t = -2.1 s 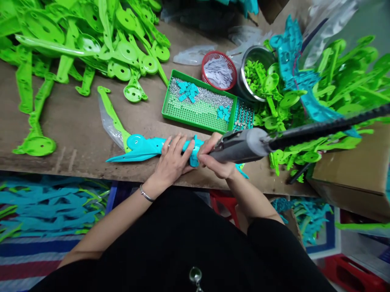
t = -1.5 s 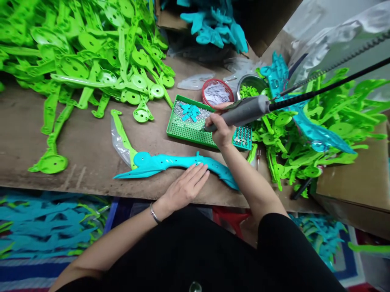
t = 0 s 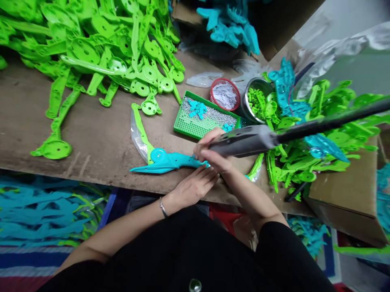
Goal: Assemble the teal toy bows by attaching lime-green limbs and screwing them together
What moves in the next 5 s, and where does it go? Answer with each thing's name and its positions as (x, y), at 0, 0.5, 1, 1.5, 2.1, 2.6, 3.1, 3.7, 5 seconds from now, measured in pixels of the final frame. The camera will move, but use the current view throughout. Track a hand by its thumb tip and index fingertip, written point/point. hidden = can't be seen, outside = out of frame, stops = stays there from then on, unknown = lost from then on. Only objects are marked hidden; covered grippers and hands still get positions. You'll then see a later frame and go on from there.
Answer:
grey electric screwdriver: (243, 142) (249, 110) (249, 107) (235, 143) (207, 140) (262, 131) (259, 130) stops
teal toy bow with green limbs: (202, 163) (206, 163) (206, 163) (193, 162) (177, 160) (211, 171) (210, 167) (224, 162) (223, 169)
left hand: (209, 183)/(219, 177) (207, 182)/(219, 175) (207, 182)/(219, 175) (209, 184)/(218, 180) (209, 184)/(213, 183) (188, 179)/(205, 169) (163, 168)/(176, 155) (166, 155)/(170, 143) (149, 152)/(156, 133)
right hand: (202, 149)/(205, 139) (220, 107)/(222, 107) (220, 106)/(222, 112) (194, 152)/(199, 141) (170, 160)/(174, 154) (232, 140)/(226, 129) (240, 165)/(253, 144) (259, 184)/(263, 176) (248, 186)/(259, 174)

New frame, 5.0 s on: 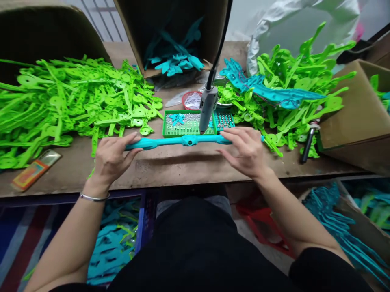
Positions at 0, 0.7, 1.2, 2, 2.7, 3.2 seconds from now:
teal toy bow with green limbs: (190, 141) (184, 140) (184, 138) (183, 142) (195, 147) (207, 150)
left hand: (141, 148)/(136, 132) (182, 150)/(181, 129) (185, 139)/(184, 120) (183, 157)/(184, 152) (192, 152)/(197, 140) (204, 155)/(207, 139)
right hand: (217, 148)/(217, 134) (182, 145)/(181, 140) (183, 139)/(180, 138) (190, 148)/(185, 140) (201, 154)/(199, 143) (212, 161)/(214, 153)

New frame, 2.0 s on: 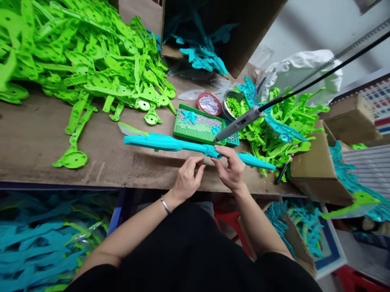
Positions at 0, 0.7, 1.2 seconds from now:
teal toy bow with green limbs: (210, 151) (218, 158) (232, 165)
left hand: (204, 166)/(205, 160) (217, 163)/(217, 150) (230, 170)/(230, 153)
right hand: (214, 159)/(215, 150) (223, 167)/(228, 157) (235, 178)/(244, 171)

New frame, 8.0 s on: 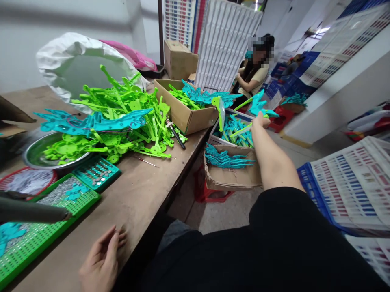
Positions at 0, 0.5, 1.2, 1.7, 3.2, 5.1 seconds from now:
teal toy bow with green limbs: hidden (286, 98) (191, 143) (180, 198) (91, 254) outside
left hand: (119, 232)/(115, 226) (121, 232)/(117, 226) (116, 221)/(118, 211) (83, 203)/(99, 199) outside outside

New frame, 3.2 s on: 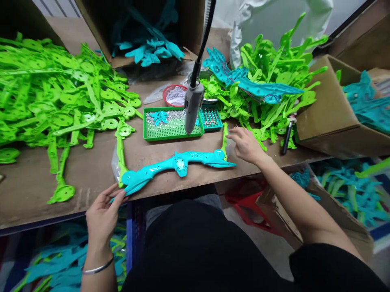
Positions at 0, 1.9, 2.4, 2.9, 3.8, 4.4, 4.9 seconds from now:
grey electric screwdriver: (193, 107) hidden hidden (78, 151) (81, 153) (47, 177) (67, 179)
teal toy bow with green limbs: (180, 163) (161, 174) (159, 173) (151, 168) (159, 162) (159, 168) (163, 170)
left hand: (125, 191)/(118, 184) (127, 191)/(128, 189) (127, 191)/(128, 187) (129, 189)/(129, 187) (132, 186)/(126, 180) (99, 191)/(104, 194) (125, 191)/(131, 194)

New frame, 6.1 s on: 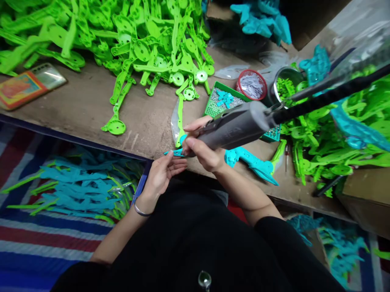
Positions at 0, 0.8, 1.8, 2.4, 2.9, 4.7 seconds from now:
grey electric screwdriver: (235, 128) (320, 111) (320, 111) (283, 94) (201, 123) (330, 116)
teal toy bow with green limbs: (232, 157) (269, 162) (245, 151) (234, 150) (225, 150) (244, 143)
left hand: (177, 149)/(181, 158) (193, 136)/(182, 141) (186, 140)/(180, 141) (175, 138)/(173, 141) (175, 138)/(174, 144) (232, 94)/(238, 91)
right hand: (185, 140)/(183, 129) (275, 158)/(278, 137) (272, 171)/(273, 162) (242, 111)/(250, 94) (184, 129)/(188, 117) (270, 116)/(264, 114)

